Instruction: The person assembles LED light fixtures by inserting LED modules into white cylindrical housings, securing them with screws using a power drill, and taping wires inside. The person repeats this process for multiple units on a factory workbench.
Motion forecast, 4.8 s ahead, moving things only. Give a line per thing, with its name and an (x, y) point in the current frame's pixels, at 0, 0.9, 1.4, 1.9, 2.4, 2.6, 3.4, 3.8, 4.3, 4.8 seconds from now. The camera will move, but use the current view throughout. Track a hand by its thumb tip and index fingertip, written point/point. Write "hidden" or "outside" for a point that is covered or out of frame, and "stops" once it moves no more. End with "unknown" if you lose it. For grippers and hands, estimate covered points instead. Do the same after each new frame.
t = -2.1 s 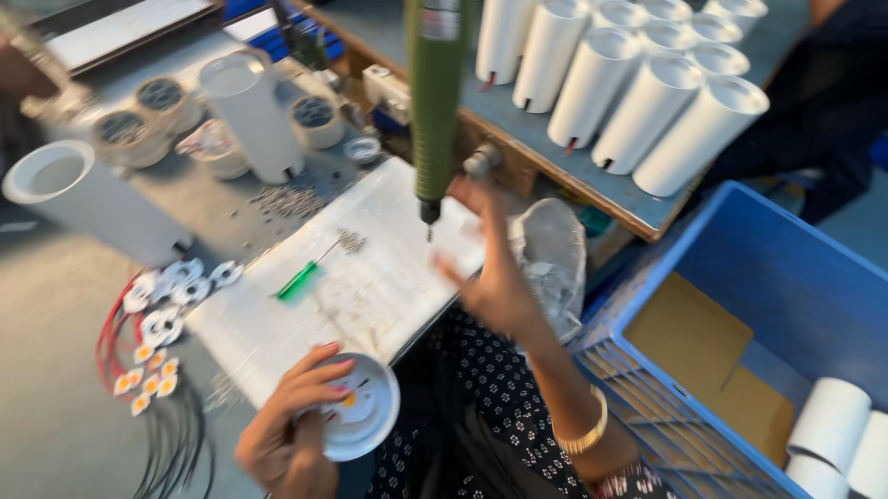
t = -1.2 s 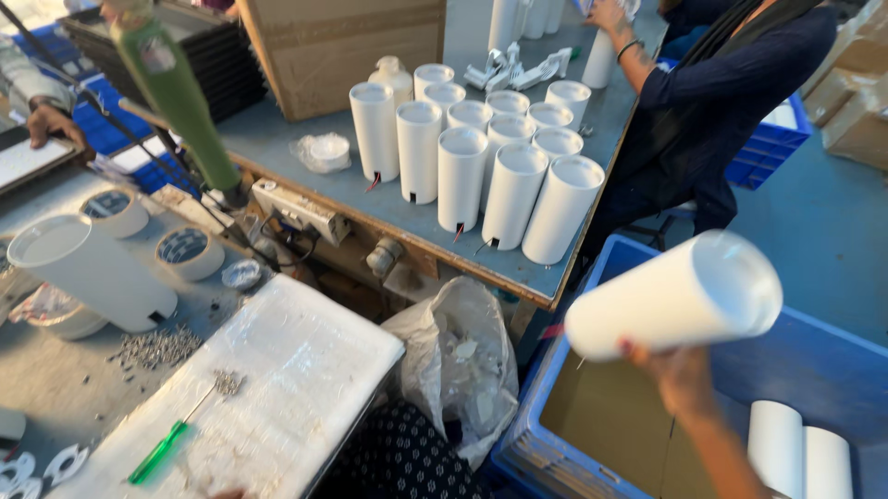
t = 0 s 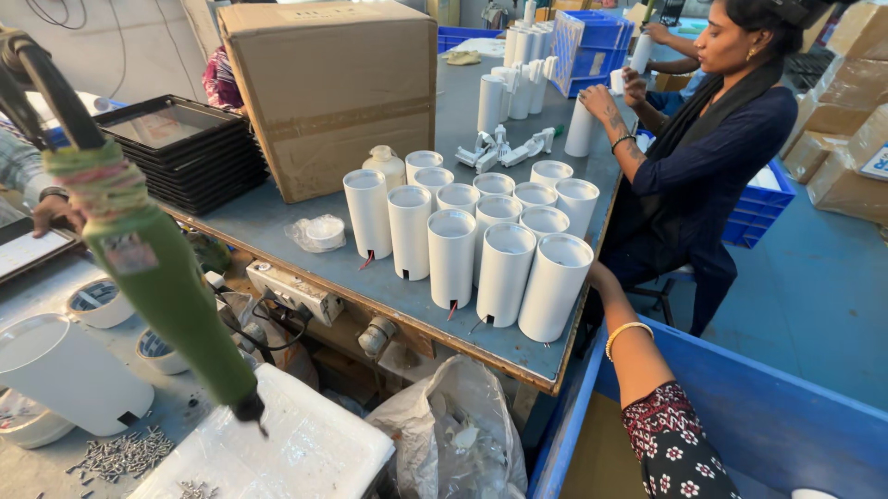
right hand: (540, 259)/(535, 247) outside outside outside outside outside outside outside outside outside/(387, 482)

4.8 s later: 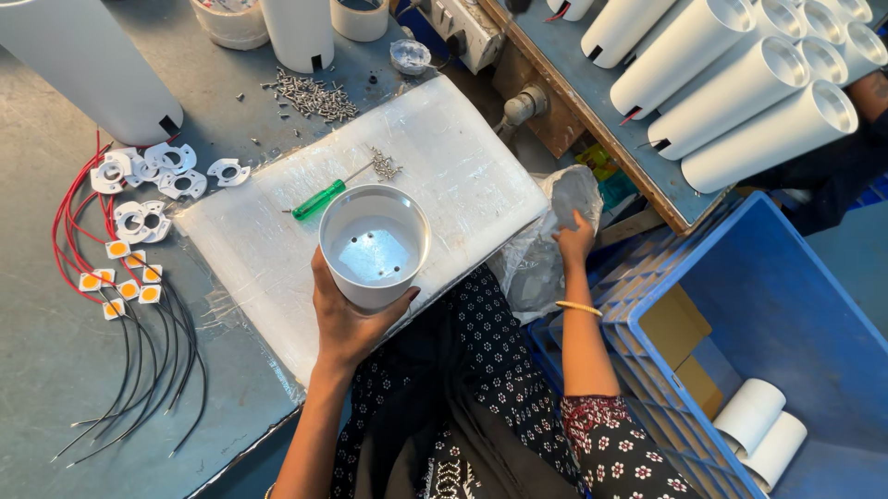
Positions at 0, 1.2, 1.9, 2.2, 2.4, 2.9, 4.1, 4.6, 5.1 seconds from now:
white cylindrical housing: (373, 251) (385, 227) (385, 234) (376, 244) (372, 273) (372, 273) (371, 262) (373, 280) (382, 279)
LED module with red and black wires: hidden hidden (87, 289) outside (109, 356) (392, 385) (266, 184) (257, 229) (271, 228)
left hand: (415, 294)/(339, 234) (214, 255)/(177, 255) (86, 305)/(78, 319) outside (106, 430)/(46, 447) outside (317, 293)/(322, 280) (326, 318)/(331, 309) (339, 319)/(342, 306)
right hand: (561, 222)/(570, 203) (358, 295)/(401, 227) (354, 306)/(404, 240) (393, 297)/(416, 221) (447, 284)/(470, 222) (556, 203)/(551, 189) (384, 234)/(374, 212) (371, 256)/(361, 233) (375, 262)/(366, 237)

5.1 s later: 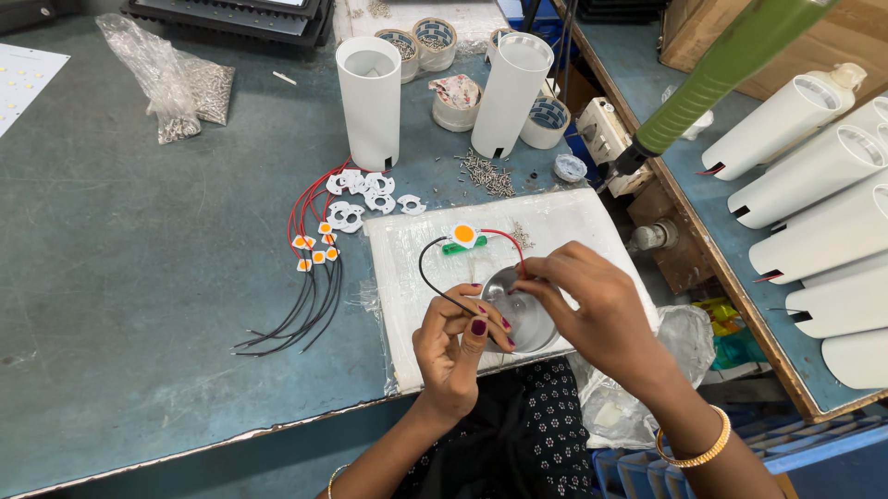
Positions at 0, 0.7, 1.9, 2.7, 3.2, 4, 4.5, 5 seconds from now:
white cylindrical housing: (513, 310) (510, 365) (512, 357) (463, 345) (453, 327) (461, 335) (462, 350) (524, 319)
LED module with red and black wires: (463, 236) (530, 333) (547, 345) (456, 353) (426, 326) (455, 318) (485, 330) (557, 323)
left hand: (482, 319)/(483, 313) (491, 359)/(490, 349) (520, 371)/(519, 358) (449, 389)/(456, 348) (405, 327)/(403, 286) (443, 329)/(447, 300) (480, 350)/(487, 332) (584, 336)/(565, 289)
right hand: (523, 289)/(525, 267) (522, 339)/(515, 312) (535, 337)/(526, 323) (522, 346)/(515, 334) (517, 337)/(517, 325) (537, 348)/(537, 337) (548, 359)/(548, 355) (565, 331)/(566, 324)

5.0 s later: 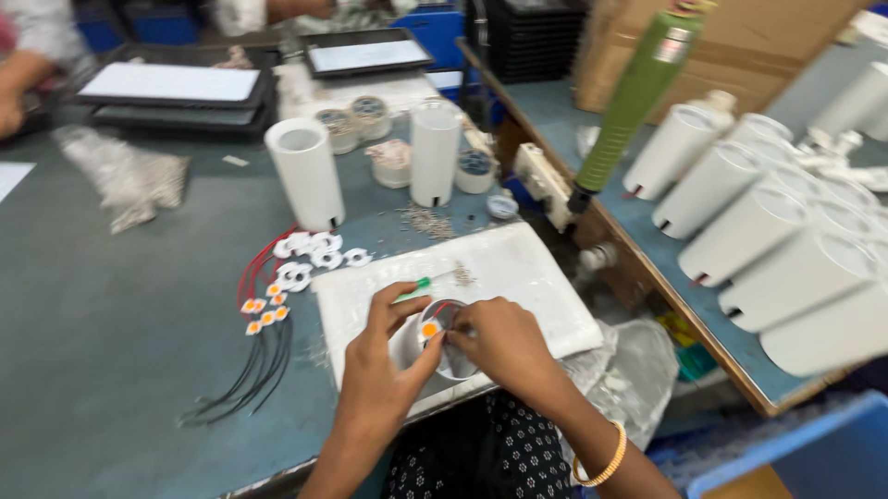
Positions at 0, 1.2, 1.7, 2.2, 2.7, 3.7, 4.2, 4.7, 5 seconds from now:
white cylindrical housing: (444, 342) (390, 328) stops
LED module with red and black wires: (430, 330) (372, 296) (357, 289) (361, 287) (354, 286) (368, 269) (360, 265) (352, 265) (347, 268)
left hand: (439, 335)/(420, 295) (365, 312)/(366, 286) (354, 302)/(362, 285) (350, 302)/(351, 282) (339, 304)/(348, 284) (355, 283)/(362, 271) (350, 280)/(356, 269) (340, 282)/(346, 269) (335, 284)/(341, 272)
right hand: (449, 340)/(454, 334) (390, 303)/(392, 294) (383, 321)/(379, 273) (379, 286)/(376, 277) (418, 270)/(407, 270) (491, 181)/(491, 178) (498, 183)/(490, 182) (498, 180)/(495, 180) (502, 182)/(498, 180)

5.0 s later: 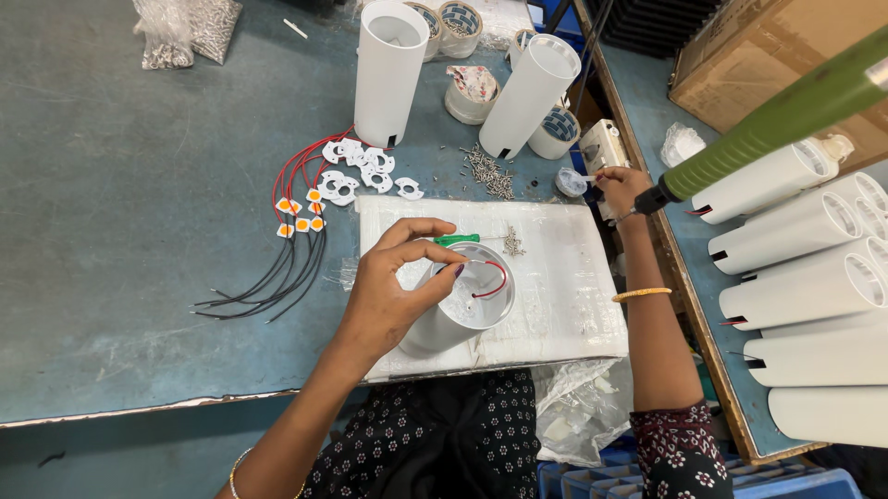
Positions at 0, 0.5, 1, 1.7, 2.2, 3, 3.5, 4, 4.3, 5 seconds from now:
LED module with red and black wires: (472, 261) (467, 265) (462, 271) (454, 279) (462, 272) (463, 266) (470, 268) (468, 278) (465, 282) (461, 288)
small flat paste applicator: (583, 179) (577, 185) (575, 211) (527, 272) (487, 284) (477, 291) (535, 287) (591, 207) (583, 197) hidden
left hand: (455, 275)/(462, 262) (449, 278)/(457, 264) (443, 284)/(457, 268) (440, 287)/(443, 284) (439, 271)/(451, 282) (440, 262)/(460, 249) (445, 268)/(461, 266) (445, 287)/(457, 275) (441, 295)/(450, 284) (435, 305)/(442, 288)
right hand: (596, 178)/(593, 173) (590, 187)/(587, 182) (591, 216)/(586, 213) (562, 280)/(547, 266) (515, 309)/(514, 295) (516, 342)/(498, 318) (556, 306)/(553, 288) (606, 223)/(607, 220) (585, 213)/(589, 200) (495, 298)/(497, 282)

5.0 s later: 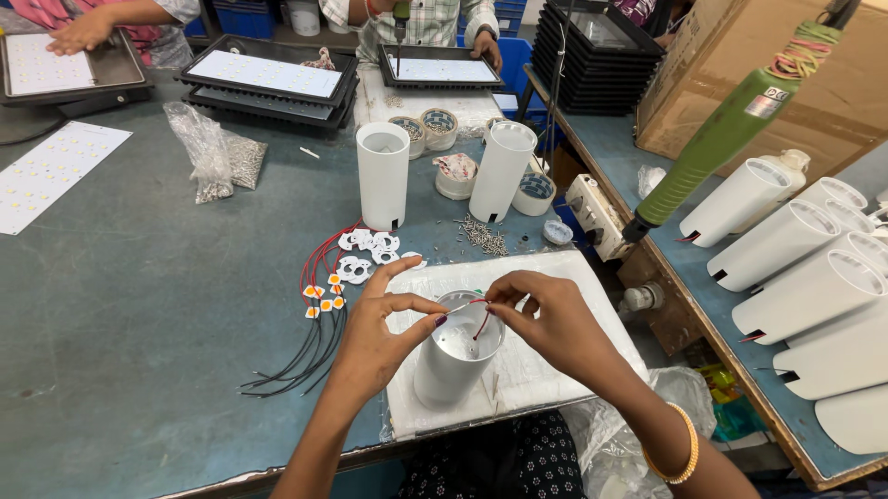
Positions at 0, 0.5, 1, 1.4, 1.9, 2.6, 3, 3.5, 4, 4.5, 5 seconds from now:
white cylindrical housing: (457, 349) (457, 349) (457, 349) (457, 349) (457, 349) (485, 385) (494, 390) (494, 395) (501, 400) (522, 397) (509, 404)
LED module with red and black wires: (459, 306) (460, 319) (466, 330) (466, 339) (469, 339) (479, 382) (486, 386) (496, 390) (504, 392) (528, 390) (517, 395)
left hand: (440, 324)/(444, 309) (434, 332)/(435, 329) (448, 338)/(444, 337) (455, 343)/(452, 334) (461, 348)/(450, 337) (472, 395)/(470, 372) (487, 401)/(501, 380) (484, 404)/(505, 377) (494, 405)/(508, 378) (518, 465)/(523, 395) (492, 466)/(500, 418)
right hand: (488, 310)/(488, 297) (490, 320)/(488, 315) (489, 335)/(490, 329) (488, 340)/(490, 334) (506, 374)/(496, 302) (454, 434)/(476, 356) (460, 437)/(480, 366) (466, 435)/(510, 348) (473, 440)/(518, 354) (488, 453)/(522, 366) (477, 448)/(507, 368)

